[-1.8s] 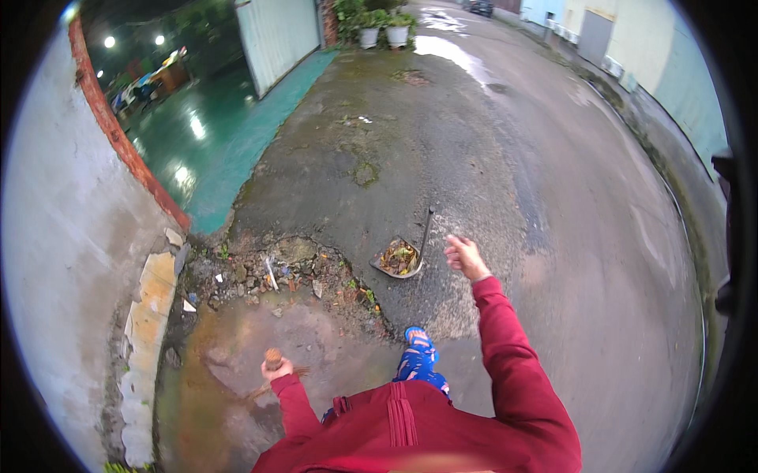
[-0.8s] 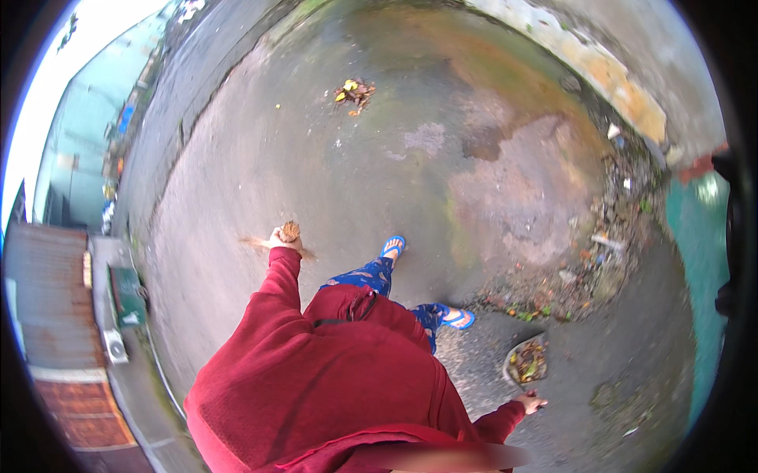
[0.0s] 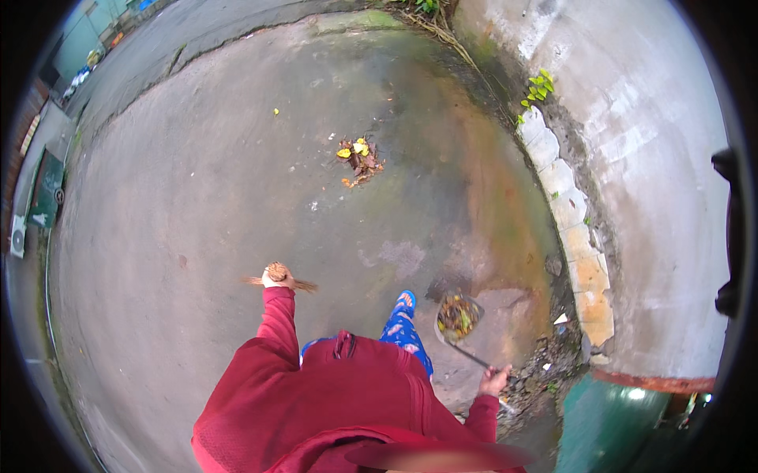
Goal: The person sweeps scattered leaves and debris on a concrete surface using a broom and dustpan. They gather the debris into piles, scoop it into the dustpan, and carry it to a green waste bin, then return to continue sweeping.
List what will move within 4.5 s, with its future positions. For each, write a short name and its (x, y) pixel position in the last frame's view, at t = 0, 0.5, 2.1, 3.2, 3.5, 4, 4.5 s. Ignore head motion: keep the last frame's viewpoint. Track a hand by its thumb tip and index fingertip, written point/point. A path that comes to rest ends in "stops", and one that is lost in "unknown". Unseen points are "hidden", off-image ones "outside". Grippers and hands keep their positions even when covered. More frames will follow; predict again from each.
straw hand broom: (278, 279) (313, 308) (395, 131) (351, 117) (383, 119) (401, 97) (336, 109)
gray long-handled dustpan: (457, 319) (461, 194) (376, 111) (393, 99) (393, 97) (390, 95) (376, 87)
pile of brown and yellow leaves: (360, 160) (360, 160) (358, 151) (383, 119) (387, 122) (393, 109) (374, 104)
small batch of dry leaf debris: (457, 316) (460, 189) (375, 109) (395, 94) (396, 92) hidden hidden
left hand: (267, 267)/(269, 265) (303, 302)/(303, 305) (421, 111)/(413, 128) (375, 118)/(361, 126) (405, 119)/(386, 129) (421, 104)/(404, 112) (366, 113)/(356, 125)
right hand: (512, 366)/(504, 367) (528, 180)/(523, 191) (389, 65)/(395, 67) (419, 65)/(424, 70) (415, 67)/(418, 72) (413, 67)/(415, 73) (405, 47)/(409, 52)

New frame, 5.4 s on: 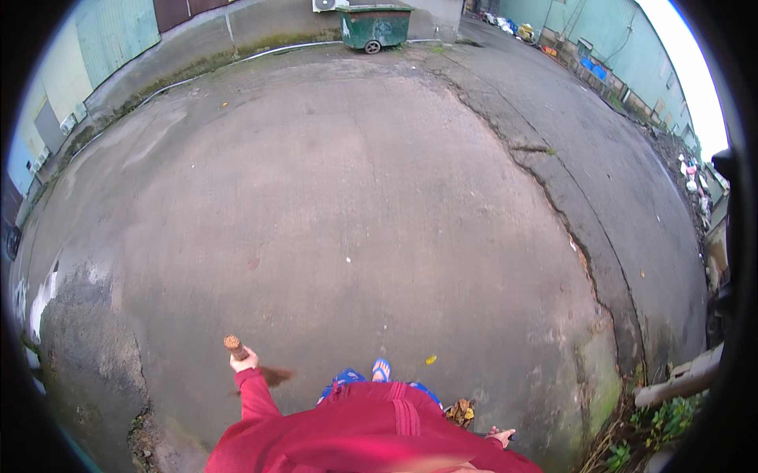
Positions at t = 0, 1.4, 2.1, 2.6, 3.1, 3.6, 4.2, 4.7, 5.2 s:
straw hand broom: (252, 364) (294, 191) (310, 99) (301, 94) (307, 66) (308, 74) (310, 48) (315, 41) (324, 36)
gray long-handled dustpan: (459, 414) (424, 148) (407, 78) (384, 49) (366, 24) (352, 11) outside outside outside
pile of brown and yellow leaves: (459, 412) (422, 144) (405, 77) (382, 49) (364, 24) (351, 11) outside outside hidden
left hand: (232, 347)/(233, 347) (275, 183)/(273, 181) (294, 96)/(297, 97) (294, 90)/(292, 92) (297, 63)/(301, 64) (303, 71)/(304, 73) (303, 45)/(304, 47) (310, 38)/(311, 39) (320, 35)/(320, 35)
right hand: (516, 429)/(503, 431) (479, 122)/(475, 130) (440, 61)/(437, 65) (410, 30)/(410, 33) (379, 11)/(380, 14) (350, 2)/(351, 4) outside (365, 11)/(363, 11) (359, 10)/(358, 11)

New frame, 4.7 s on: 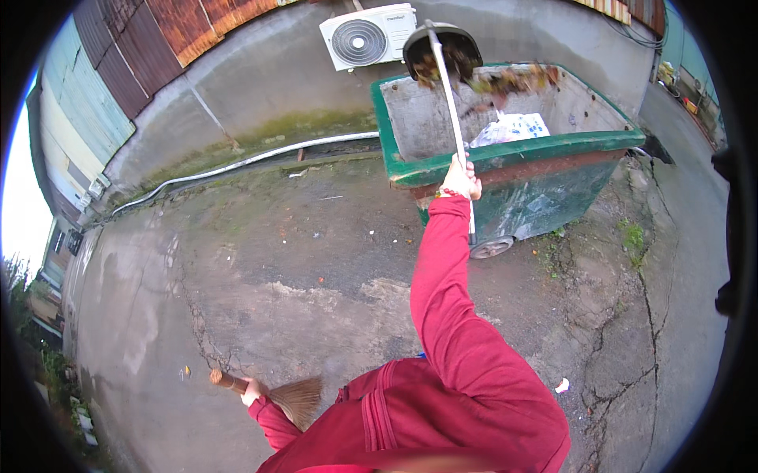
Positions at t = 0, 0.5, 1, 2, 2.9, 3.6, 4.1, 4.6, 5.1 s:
straw hand broom: (267, 393) (273, 436) outside outside hidden hidden hidden hidden hidden
gray long-handled dustpan: (442, 54) (390, 36) (314, 211) (256, 456) outside hidden hidden hidden hidden
left hand: (246, 396)/(250, 393) (262, 428)/(263, 430) outside outside unknown
right hand: (480, 180)/(474, 185) (452, 167)/(451, 170) (281, 198)/(286, 212) (198, 439)/(204, 438) outside unknown

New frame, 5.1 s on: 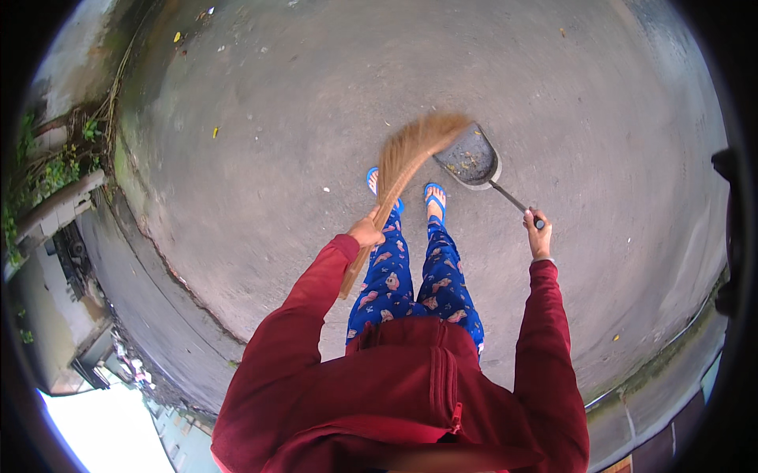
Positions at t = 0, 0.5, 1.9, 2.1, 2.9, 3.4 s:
straw hand broom: (392, 195) (393, 201) (196, 182) (189, 130) (133, 78) (172, 45)
gray long-handled dustpan: (469, 157) (459, 156) (312, 9) outside (172, 11) (172, 5)
small yellow leaf: (214, 132) (214, 132) (214, 132) (214, 132) (165, 45) hidden
left hand: (377, 238)/(373, 202) (391, 243)/(387, 219) (198, 166)/(201, 165) (191, 112)/(195, 110) (136, 78)/(139, 82) (176, 47)/(174, 54)
right hand: (526, 212)/(526, 213) (527, 205)/(526, 208) outside outside outside outside

